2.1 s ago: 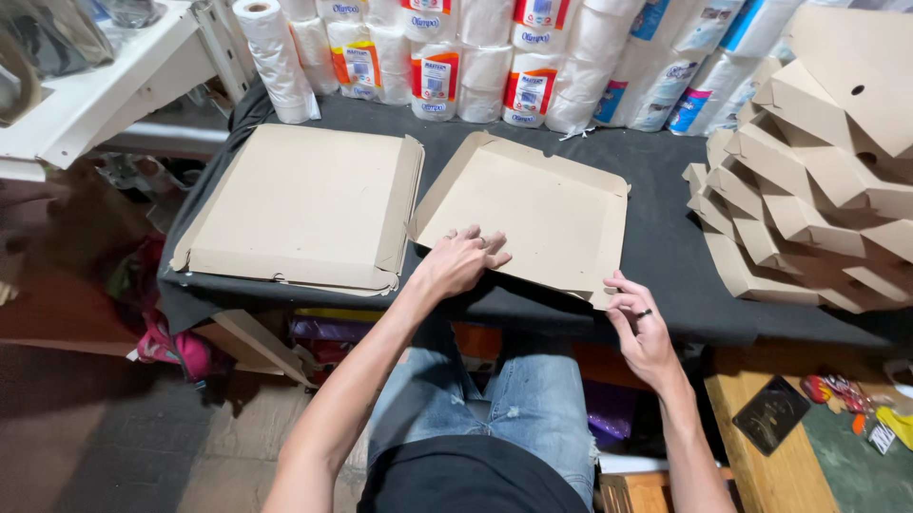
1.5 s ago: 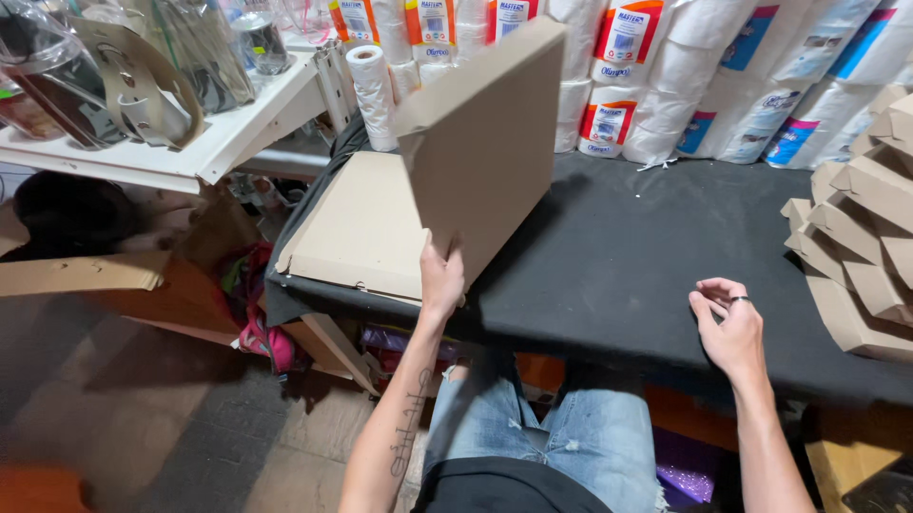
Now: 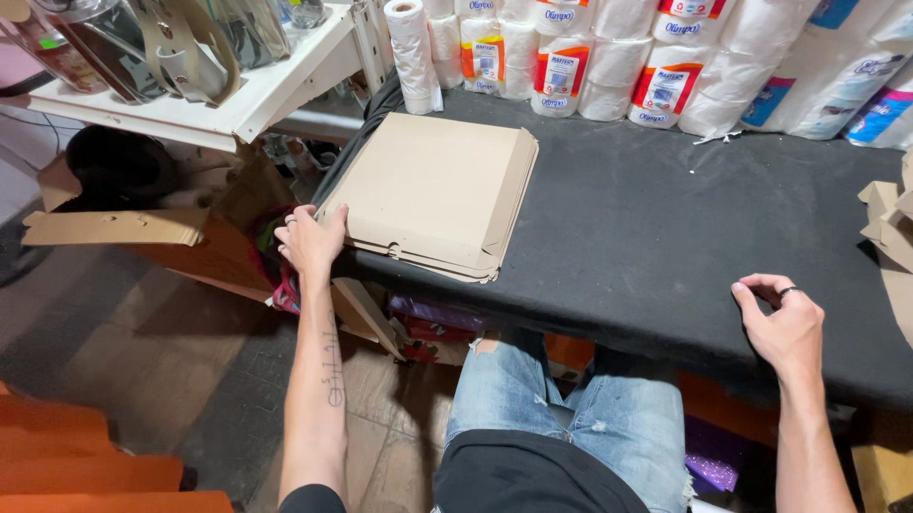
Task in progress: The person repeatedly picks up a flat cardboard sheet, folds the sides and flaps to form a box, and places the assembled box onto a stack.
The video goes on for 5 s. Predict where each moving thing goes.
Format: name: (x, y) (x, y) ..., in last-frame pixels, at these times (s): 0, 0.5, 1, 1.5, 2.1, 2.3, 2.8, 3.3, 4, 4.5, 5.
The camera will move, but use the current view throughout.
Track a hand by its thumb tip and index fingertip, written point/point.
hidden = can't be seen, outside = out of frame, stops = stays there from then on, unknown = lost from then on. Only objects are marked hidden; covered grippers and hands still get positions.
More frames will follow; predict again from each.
brown cardboard pizza box tray: (432, 190) (435, 187) (436, 188) (436, 192) (451, 183) stops
brown cardboard pizza box tray with round hole: outside outside outside outside outside outside outside outside (771, 193) (678, 217) (675, 211)
left hand: (343, 206)/(314, 211) (363, 209)/(325, 219) (335, 198)/(330, 197) (329, 205)/(330, 200) (503, 278)/(505, 264) (508, 282)/(507, 269) (630, 258)/(625, 271) (587, 218)/(613, 218) (584, 197)/(586, 141) (587, 252)/(591, 243) (598, 264)/(592, 261)
right hand: (741, 288)/(742, 286) (741, 287)/(740, 286) (741, 288)/(743, 285) (743, 288)/(744, 286) (748, 283)/(752, 280) (855, 268)/(877, 267) outside outside (839, 273)/(874, 241) (777, 329)/(759, 296) (763, 302)/(762, 295)

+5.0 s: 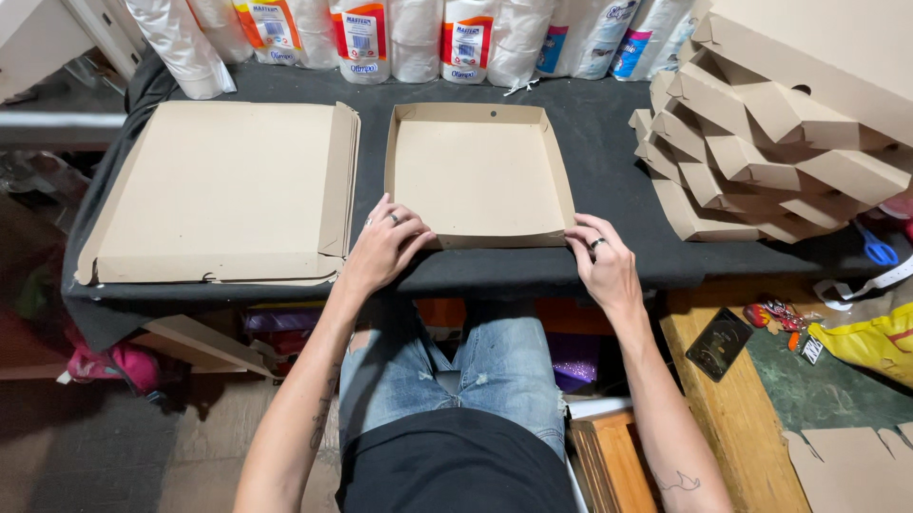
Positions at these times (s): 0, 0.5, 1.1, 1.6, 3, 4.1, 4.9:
brown cardboard pizza box tray with round hole: (478, 175) (473, 176) (497, 176) (465, 171) (484, 172) (508, 176) (475, 166)
left hand: (433, 236)/(428, 234) (431, 233)/(428, 233) (426, 238)/(432, 228) (476, 247)/(484, 242) (485, 253)/(496, 248) (466, 248)/(454, 235) (468, 239)/(496, 237)
right hand: (571, 237)/(569, 231) (562, 236)/(558, 235) (524, 249)/(529, 241) (519, 260)/(520, 257) (527, 263)/(527, 259) (499, 279)/(503, 274) (519, 250)/(518, 246)

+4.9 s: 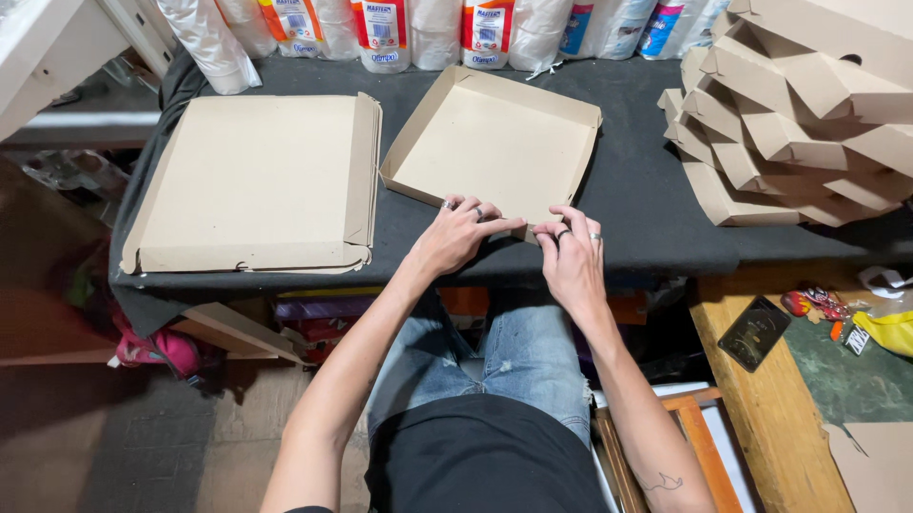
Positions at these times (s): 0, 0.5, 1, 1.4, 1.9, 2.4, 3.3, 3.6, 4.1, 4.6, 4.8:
brown cardboard pizza box tray with round hole: (494, 151) (501, 157) (497, 166) (475, 127) (266, 171) (259, 176) (257, 189) stops
left hand: (488, 226)/(516, 224) (457, 220)/(471, 205) (441, 233)/(449, 216) (394, 217)/(430, 161) (297, 208)/(291, 206) (292, 213)/(301, 217) (223, 253)/(138, 274) (197, 241)/(159, 263) (172, 255)/(133, 271) (240, 192)/(197, 171) (242, 205)/(204, 186)
right hand: (539, 237)/(539, 233) (600, 243)/(596, 243) (601, 235)/(595, 235) (613, 188)/(603, 186) (595, 197)/(589, 198) (594, 199)/(587, 201) stops

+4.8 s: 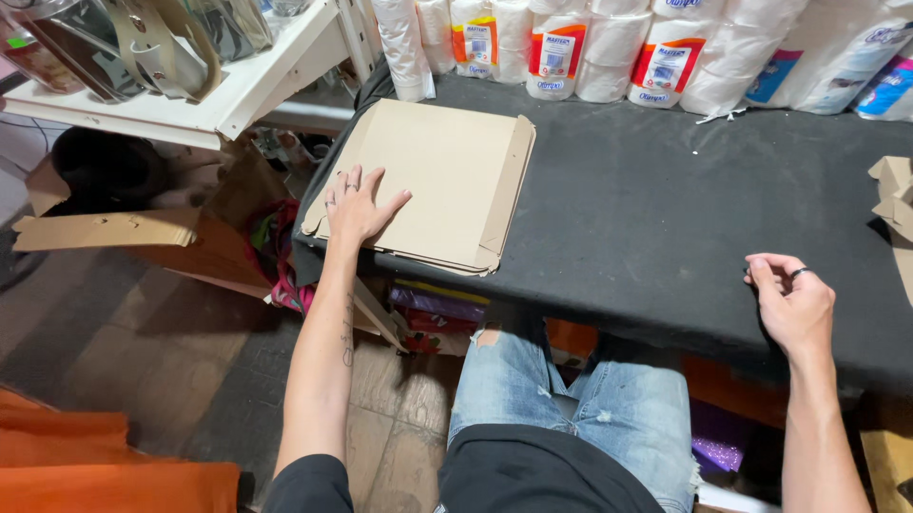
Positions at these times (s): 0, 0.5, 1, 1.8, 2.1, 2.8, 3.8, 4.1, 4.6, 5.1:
brown cardboard pizza box tray with round hole: (425, 182) (429, 188) (431, 200) (430, 200) (431, 203) (421, 176) stops
brown cardboard pizza box tray with edge notch: hidden hidden hidden hidden hidden hidden outside outside (716, 233) (660, 221)
left hand: (408, 193)/(382, 172) (388, 127)/(358, 128) (394, 101)/(381, 93) (387, 101)/(374, 83) (381, 116)/(399, 97) (507, 211)/(516, 209) (610, 236)/(597, 254) (592, 212)/(604, 216) (592, 196)/(590, 157) (539, 209)/(579, 196)
right hand: (758, 261)/(751, 261) (758, 268)/(749, 268) (770, 274)/(765, 273) (768, 279)/(764, 276) (772, 284)/(768, 281) (757, 265)/(748, 267) outside outside (863, 270)/(835, 255) (806, 297)/(809, 243)

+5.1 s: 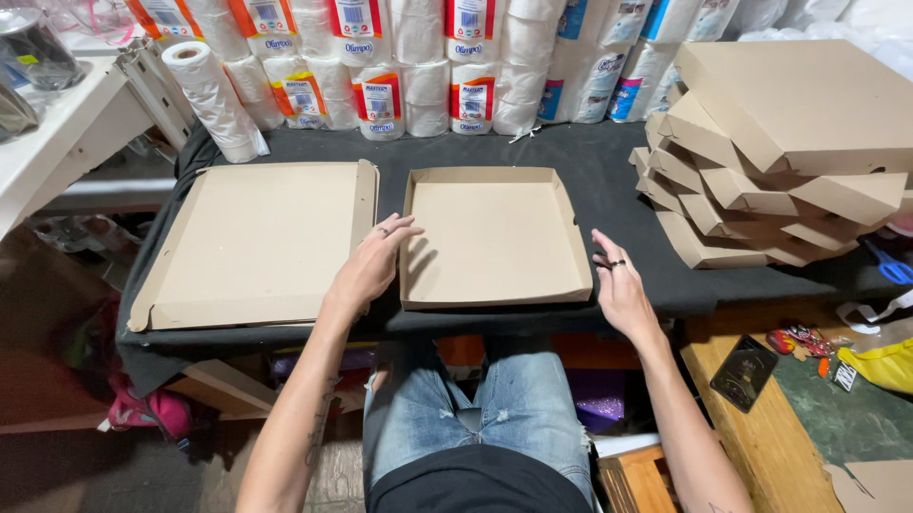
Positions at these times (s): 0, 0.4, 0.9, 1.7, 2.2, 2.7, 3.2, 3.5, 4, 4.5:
brown cardboard pizza box tray with edge notch: (492, 238) (490, 236) (485, 217) (494, 214) (487, 208) (521, 216) (494, 208) (487, 205) (500, 213) (510, 217)
left hand: (390, 249)/(421, 231) (456, 287)/(439, 293) (450, 267)/(435, 274) (500, 282)/(493, 275) (489, 276)/(512, 274) (429, 268)/(443, 255) (508, 282)/(505, 275) (504, 277)/(511, 274) (449, 246)/(449, 250) (490, 293)/(478, 277)
right hand: (605, 272)/(595, 231) (588, 300)/(580, 297) (575, 280)/(577, 278) (518, 300)/(517, 294) (547, 285)/(547, 283) (612, 276)/(610, 274) (535, 291)/(538, 286) (542, 287)/(544, 283) (587, 286)/(589, 284) (501, 315)/(507, 301)

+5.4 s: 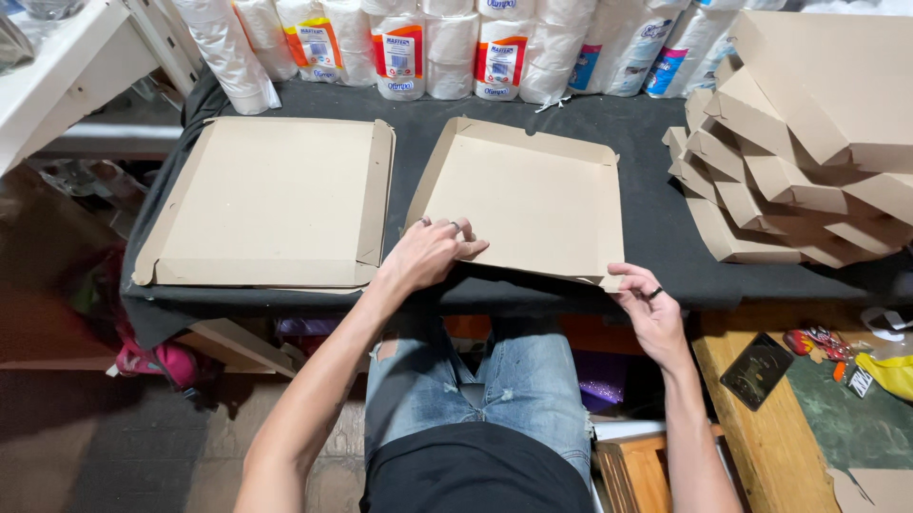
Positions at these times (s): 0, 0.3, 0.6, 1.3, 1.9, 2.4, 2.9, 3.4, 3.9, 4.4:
brown cardboard pizza box tray with edge notch: (522, 202) (508, 199) (426, 116) (278, 191) (279, 197) (270, 202) stops
left hand: (454, 256)/(480, 248) (440, 249)/(476, 222) (367, 223)/(366, 189) (302, 233)/(266, 238) (293, 239)/(261, 256) (241, 264)/(169, 267) (256, 246)/(212, 230) (355, 241)/(305, 213) (389, 249)/(369, 204) (395, 243)/(372, 207)
right hand: (621, 289)/(619, 291) (647, 244)/(639, 238) (625, 227)/(622, 223) (612, 233)/(612, 234) (613, 234)/(614, 233) (610, 236)/(611, 235) (610, 237)/(611, 236) (609, 240)/(611, 239) (610, 241)/(612, 239) (664, 210)/(681, 200)

